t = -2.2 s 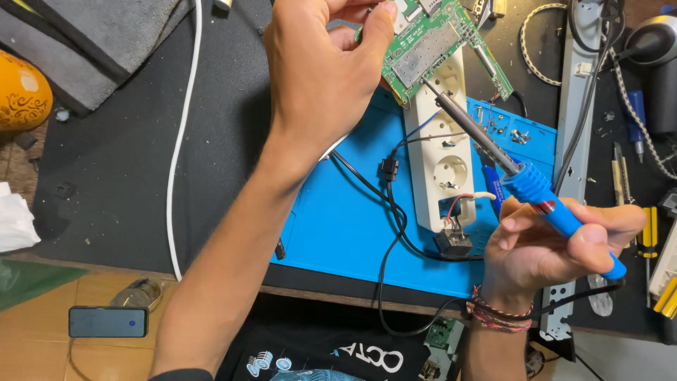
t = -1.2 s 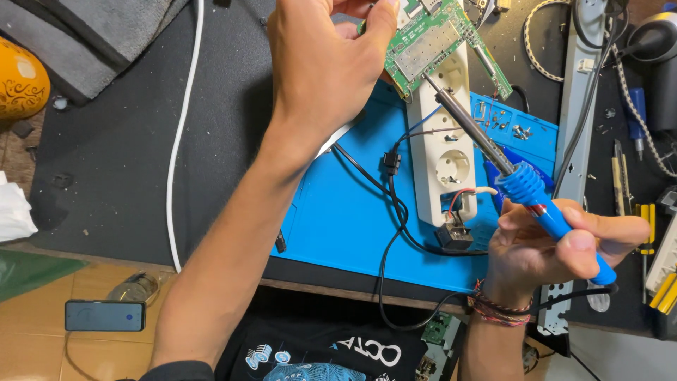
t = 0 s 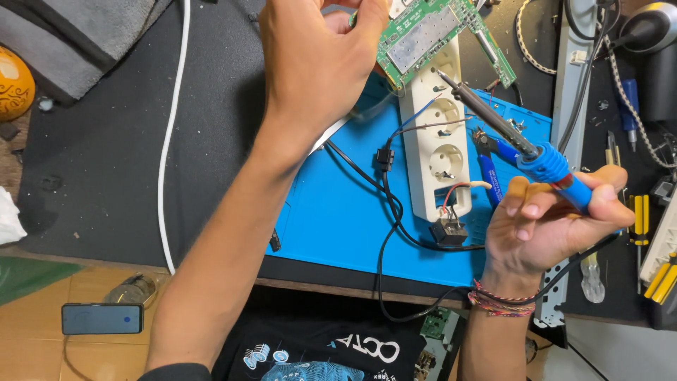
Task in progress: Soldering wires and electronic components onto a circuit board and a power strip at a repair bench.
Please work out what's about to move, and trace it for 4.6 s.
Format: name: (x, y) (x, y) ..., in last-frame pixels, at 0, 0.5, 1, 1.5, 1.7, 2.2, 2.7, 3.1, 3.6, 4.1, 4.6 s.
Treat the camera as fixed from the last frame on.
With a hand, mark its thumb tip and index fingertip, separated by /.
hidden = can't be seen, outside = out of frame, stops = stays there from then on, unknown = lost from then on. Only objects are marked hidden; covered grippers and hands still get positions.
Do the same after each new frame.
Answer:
blue soldering iron: (540, 161) (575, 157) (634, 206) (649, 249) (642, 257) (622, 293) (566, 323) (552, 301) (565, 276) (579, 283) (574, 297)
green circuit board: (423, 37) outside outside outside outside hidden hidden hidden hidden hidden hidden
black cable with blue and brown wires: (384, 159) (384, 159) (384, 159) (384, 159) (379, 180) (400, 212) (388, 204) (392, 185) (399, 184) (405, 185) (407, 176)
left hand: outside/(359, 18) outside outside (433, 122)/(434, 98) (453, 147)/(434, 126) (496, 214)/(489, 210) (468, 241)/(464, 247) (464, 226)/(462, 230) (475, 238)/(467, 245) stops
right hand: (612, 194)/(577, 193) (611, 184)/(599, 203) outside/(662, 256) outside outside/(674, 307) outside/(649, 337) outside/(593, 355) (608, 344)/(576, 315) (627, 318)/(594, 291) (659, 331)/(613, 290) (656, 345)/(609, 309)

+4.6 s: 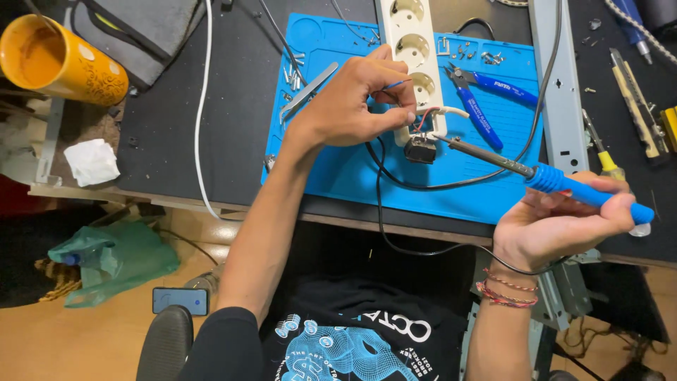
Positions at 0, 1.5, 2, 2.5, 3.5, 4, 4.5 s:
blue soldering iron: (544, 178) (528, 176) (526, 176) (531, 175) (531, 170) (529, 167) (555, 167)
black cable with blue and brown wires: (374, 101) (384, 106) (386, 107) (393, 100) (393, 101) (395, 103) (380, 91)
left hand: (413, 111)/(402, 121) (410, 114)/(401, 120) (409, 114)/(405, 120) (407, 113)/(411, 118) (408, 112)/(403, 114) (408, 113)/(408, 113) (402, 95)/(402, 101)
right hand: (632, 201)/(585, 185) (606, 194)/(567, 188) (604, 194)/(568, 185) (604, 193)/(573, 181) (606, 181)/(581, 178) (604, 177)/(577, 174) (630, 191)/(604, 174)

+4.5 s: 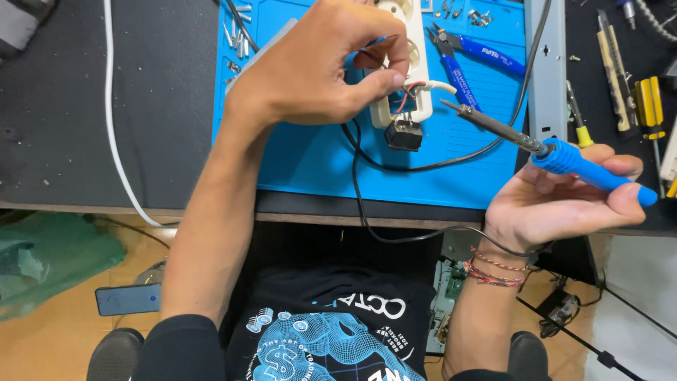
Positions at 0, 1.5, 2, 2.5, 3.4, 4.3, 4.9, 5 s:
blue soldering iron: (553, 156) outside (651, 69) outside (593, 55) (579, 57) stops
white power strip with black switch: (403, 21) (434, 2) (360, 128) (351, 128) stops
black cable with blue and brown wires: (358, 64) (411, 160) (381, 167) (374, 137) (402, 83) (391, 88) stops
left hand: (393, 76)/(393, 83) outside (430, 96)/(381, 25) (430, 35)/(424, 37) outside outside/(422, 3) outside/(428, 9) outside/(429, 10)
right hand: (635, 186)/(605, 164) (635, 213)/(635, 193) (636, 190)/(616, 161) outside outside/(641, 71) outside/(621, 75) outside/(629, 77) outside/(627, 78)

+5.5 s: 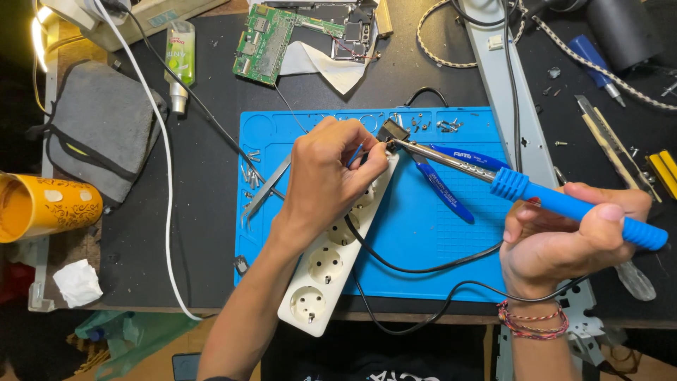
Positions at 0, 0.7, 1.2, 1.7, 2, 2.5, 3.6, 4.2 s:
blue soldering iron: (509, 184) (523, 184) (518, 178) (525, 174) (542, 146) (526, 176) (504, 196) (504, 194)
right hand: (617, 211)/(573, 192) (644, 221)/(578, 189) (566, 204)/(552, 169) (620, 181)/(538, 134) (612, 177)/(577, 148) (521, 183)/(562, 181) (496, 190)/(518, 185) (495, 203)/(517, 192)

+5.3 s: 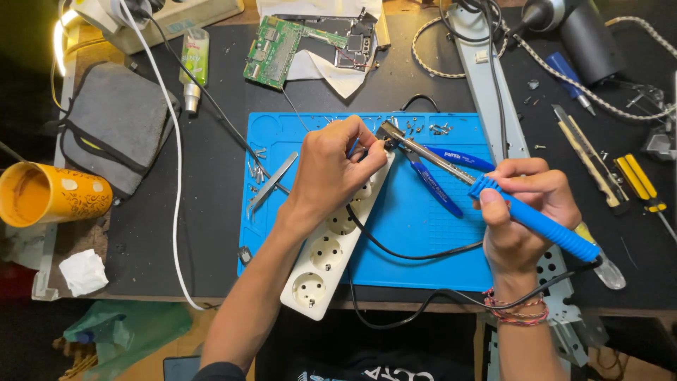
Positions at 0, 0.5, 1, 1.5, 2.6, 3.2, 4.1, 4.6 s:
blue soldering iron: (484, 189) (483, 192) (479, 192) (476, 190) (492, 186) (493, 185) (490, 156) (467, 162)
black cable with blue and brown wires: (350, 211) (352, 212) (351, 212) (350, 210) (344, 204) (345, 198) (360, 182) (374, 188)
left hand: (378, 145)/(365, 155) (379, 144)/(371, 154) (376, 141)/(369, 153) (373, 140)/(367, 152) (386, 139)/(375, 153) (372, 133)/(369, 127) (407, 172)/(405, 172) (419, 190)/(416, 188)
right hand: (487, 187)/(508, 190) (482, 186)/(496, 191) (480, 187)/(494, 192) (479, 187)/(496, 191) (500, 188)/(517, 187) (502, 186)/(518, 186) (458, 192)/(486, 192) (444, 192)/(472, 205)

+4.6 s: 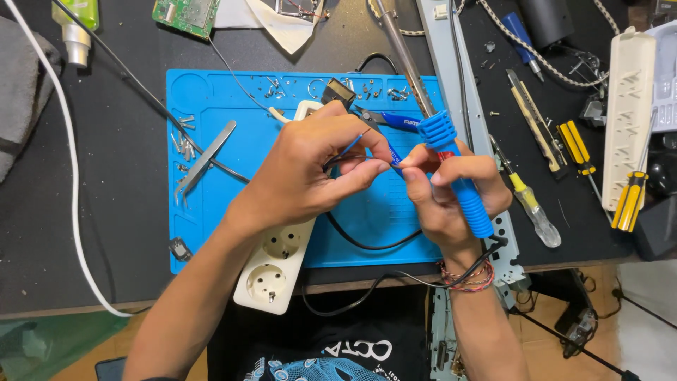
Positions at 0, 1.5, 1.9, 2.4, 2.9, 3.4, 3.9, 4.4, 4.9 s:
blue soldering iron: (437, 130) (451, 123) (444, 127) (452, 125) (480, 135) (467, 141) (451, 138) (448, 137) (444, 137)
black cable with blue and brown wires: (332, 164) (328, 161) (330, 162) (317, 153) (291, 191) (288, 189) (292, 184) stops
left hand: (385, 165)/(382, 162) (376, 151)/(372, 155) (381, 158)/(373, 162) (365, 140)/(361, 141) (318, 99)/(313, 110) (309, 93)/(299, 108) stops
right hand: (411, 165)/(441, 179) (407, 165)/(450, 170) (405, 165)/(444, 173) (421, 156)/(448, 173) (509, 171)/(511, 149) (513, 151)/(497, 146) (498, 142)/(483, 142) (494, 140)/(478, 140) (489, 139)/(476, 142)

